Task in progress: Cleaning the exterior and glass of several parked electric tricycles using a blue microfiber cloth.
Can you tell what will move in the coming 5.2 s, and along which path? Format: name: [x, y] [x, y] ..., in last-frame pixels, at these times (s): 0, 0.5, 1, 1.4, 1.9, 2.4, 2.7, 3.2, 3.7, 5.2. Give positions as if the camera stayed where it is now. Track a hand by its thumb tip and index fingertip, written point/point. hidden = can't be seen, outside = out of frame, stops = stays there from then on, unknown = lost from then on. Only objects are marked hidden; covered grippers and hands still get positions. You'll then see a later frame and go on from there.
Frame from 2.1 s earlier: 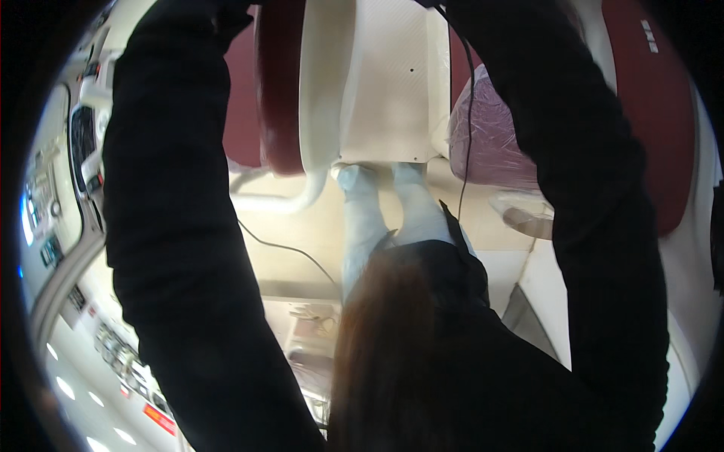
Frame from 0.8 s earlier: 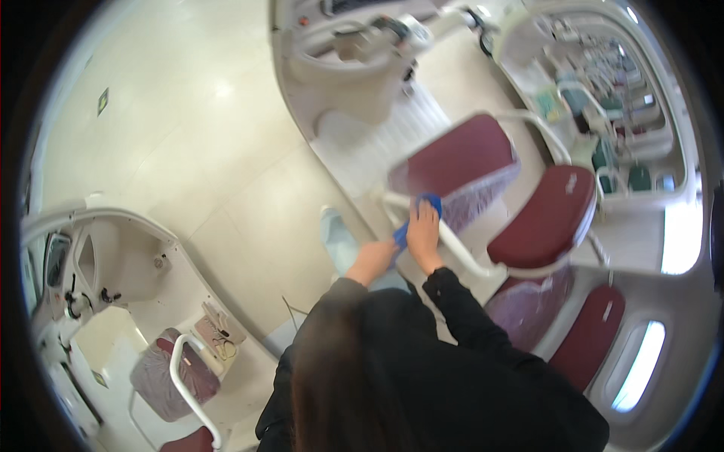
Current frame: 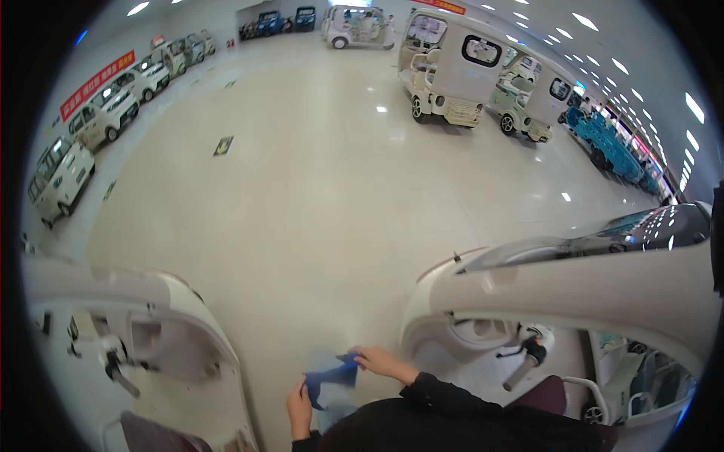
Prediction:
blue microfiber cloth: [331, 377] [351, 241] [407, 192] [448, 189] [494, 227] [520, 243] [556, 232] [568, 241] [619, 228] [613, 233]
left hand: [305, 383]/[305, 374] [326, 233]/[336, 222] [373, 181]/[382, 178] [428, 174]/[433, 176] [490, 216]/[495, 218] [524, 234]/[528, 235] [557, 236]/[560, 236] [560, 240]/[561, 242] [595, 231]/[607, 234] [587, 235]/[602, 242]
right hand: [356, 356]/[350, 349] [391, 252]/[382, 248] [437, 196]/[432, 192] [470, 209]/[470, 207] [508, 241]/[514, 252] [527, 257]/[546, 262] [566, 235]/[586, 236] [577, 231]/[595, 231] [615, 217]/[633, 216] [615, 223]/[639, 213]

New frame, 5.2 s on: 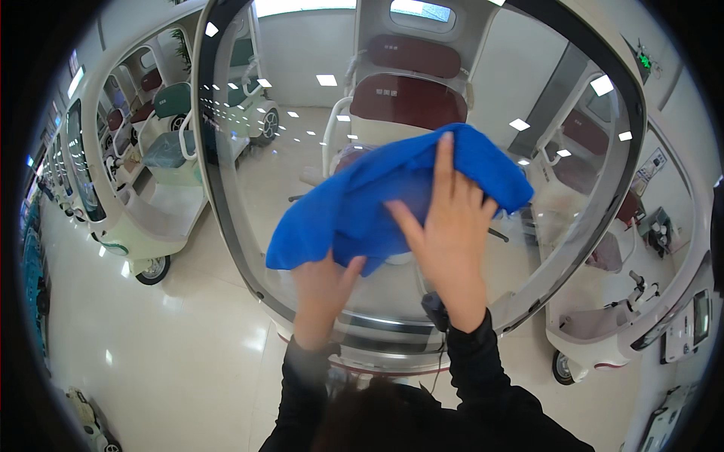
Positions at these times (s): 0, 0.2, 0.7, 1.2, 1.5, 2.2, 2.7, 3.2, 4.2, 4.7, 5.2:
blue microfiber cloth: [396, 198] [319, 201] [260, 284] [386, 223] [441, 311] [491, 185] [319, 65] [248, 125] [584, 167] [556, 242] [439, 341]
left hand: [363, 257]/[327, 222] [308, 264]/[276, 241] [288, 319]/[270, 297] [356, 277]/[331, 247] [419, 345]/[406, 319] [462, 229]/[434, 191] [294, 106]/[250, 96] [252, 190]/[221, 175] [564, 233]/[575, 184] [521, 301]/[534, 266] [410, 354]/[406, 352]
right hand: [393, 199]/[453, 132] [300, 216]/[314, 144] [258, 298]/[246, 268] [416, 245]/[451, 196] [469, 311]/[497, 286] [522, 159]/[563, 113] [328, 10]/outside [224, 110]/[209, 70] [612, 129]/[626, 97] [584, 211]/[610, 186] [471, 340]/[499, 325]

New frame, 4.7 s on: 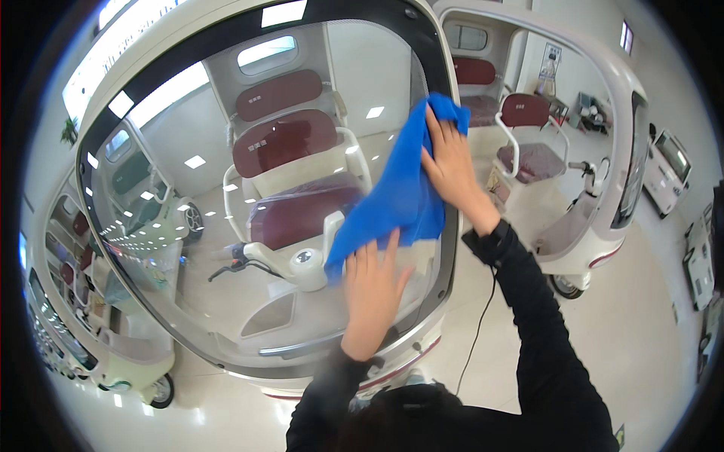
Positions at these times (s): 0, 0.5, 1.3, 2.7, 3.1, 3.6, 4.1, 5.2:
blue microfiber cloth: [402, 194] [381, 336] [244, 298] [364, 346] [253, 394] outside [152, 441] [95, 369]
left hand: [408, 266]/[394, 229] [362, 360]/[358, 360] [243, 355]/[238, 343] [348, 388]/[350, 383] [277, 432]/[258, 424] outside outside [95, 391]/[94, 387]
right hand: [417, 147]/[429, 105] [414, 321]/[434, 294] [230, 305]/[214, 259] [370, 330]/[360, 302] [248, 371]/[237, 360] [227, 432]/[222, 428] [149, 421]/[147, 417] [96, 345]/[97, 342]

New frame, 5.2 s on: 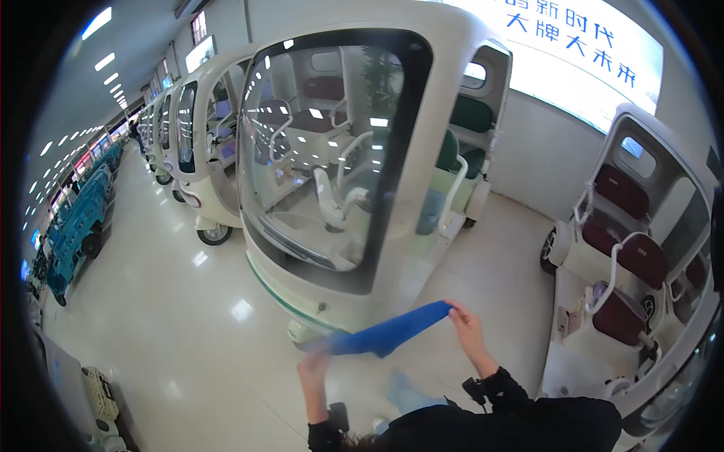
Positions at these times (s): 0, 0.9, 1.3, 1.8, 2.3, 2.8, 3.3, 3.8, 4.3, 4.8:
blue microfiber cloth: [387, 332] [364, 184] [330, 227] [292, 262] [342, 196] [337, 290] [346, 247] [366, 139] [340, 91] [279, 111]
left hand: [328, 355]/[328, 346] [345, 208]/[322, 189] [313, 245]/[296, 225] [287, 281]/[277, 275] [330, 198]/[302, 178] [335, 303]/[313, 293] [351, 254]/[323, 228] [352, 172]/[333, 136] [325, 135]/[308, 107] [286, 147]/[265, 136]
right hand: [450, 309]/[445, 301] [382, 159]/[384, 130] [342, 210]/[349, 185] [294, 259]/[281, 236] [356, 200]/[369, 169] [352, 293]/[346, 267] [370, 262]/[361, 243] [385, 125]/[383, 85] [348, 76]/[336, 43] [278, 99]/[265, 73]

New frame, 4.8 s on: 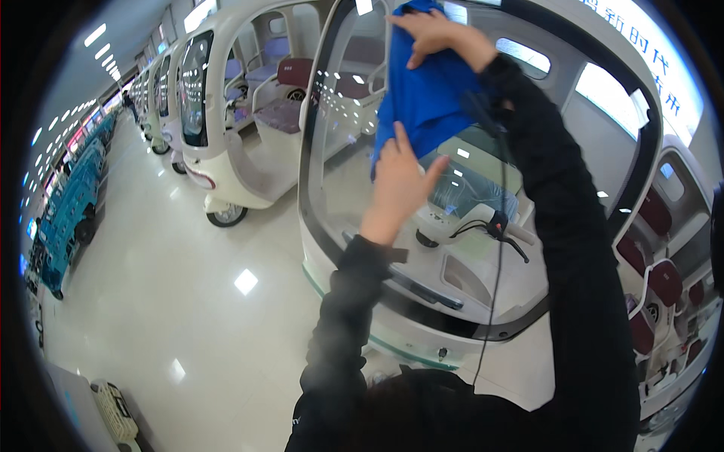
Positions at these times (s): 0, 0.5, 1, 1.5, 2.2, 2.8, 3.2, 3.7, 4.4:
blue microfiber cloth: [421, 90] [329, 234] [339, 269] [455, 350] [453, 370] [443, 329] [406, 259] [380, 203] [373, 85]
left hand: [444, 159]/[390, 126] [348, 266]/[337, 261] [372, 294]/[355, 281] [456, 385]/[444, 367] [437, 407]/[425, 382] [412, 394]/[412, 362] [371, 320]/[372, 286] [364, 214]/[343, 183] [352, 106]/[332, 80]
right hand: [412, 68]/[384, 19] [315, 215]/[306, 199] [336, 269]/[326, 253] [459, 349]/[452, 326] [471, 353]/[486, 331] [466, 299]/[499, 282] [438, 238]/[463, 207] [404, 188]/[445, 162] [383, 60]/[405, 22]

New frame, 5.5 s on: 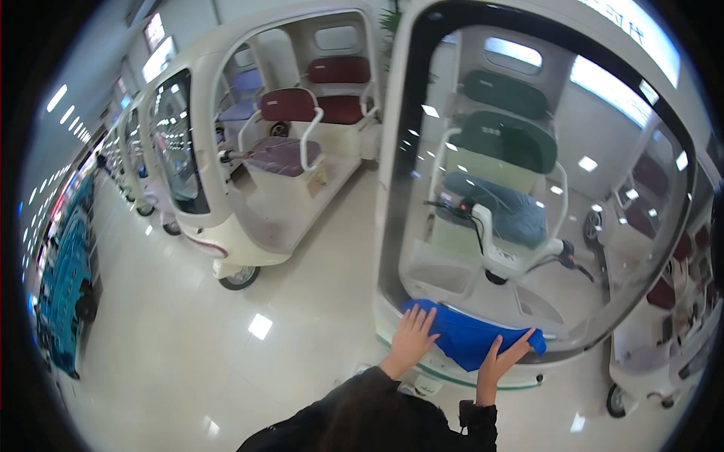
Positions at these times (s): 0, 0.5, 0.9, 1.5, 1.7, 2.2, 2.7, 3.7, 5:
blue microfiber cloth: [473, 336] [388, 328] [277, 340] [210, 351] [189, 333] [175, 283] [167, 232] [176, 183] [169, 167]
left hand: [437, 331]/[434, 307] [347, 352]/[342, 352] [259, 344]/[257, 348] [194, 371]/[195, 374] [182, 332]/[181, 335] [162, 286]/[160, 287] [157, 249]/[158, 248] [173, 193]/[176, 197] [169, 170]/[170, 160]
right hand: [501, 335]/[530, 328] [402, 318]/[390, 301] [297, 333]/[283, 325] [224, 317]/[224, 320] [204, 317]/[207, 313] [185, 281]/[189, 282] [177, 220]/[177, 226] [185, 162]/[184, 157] [171, 170]/[172, 160]

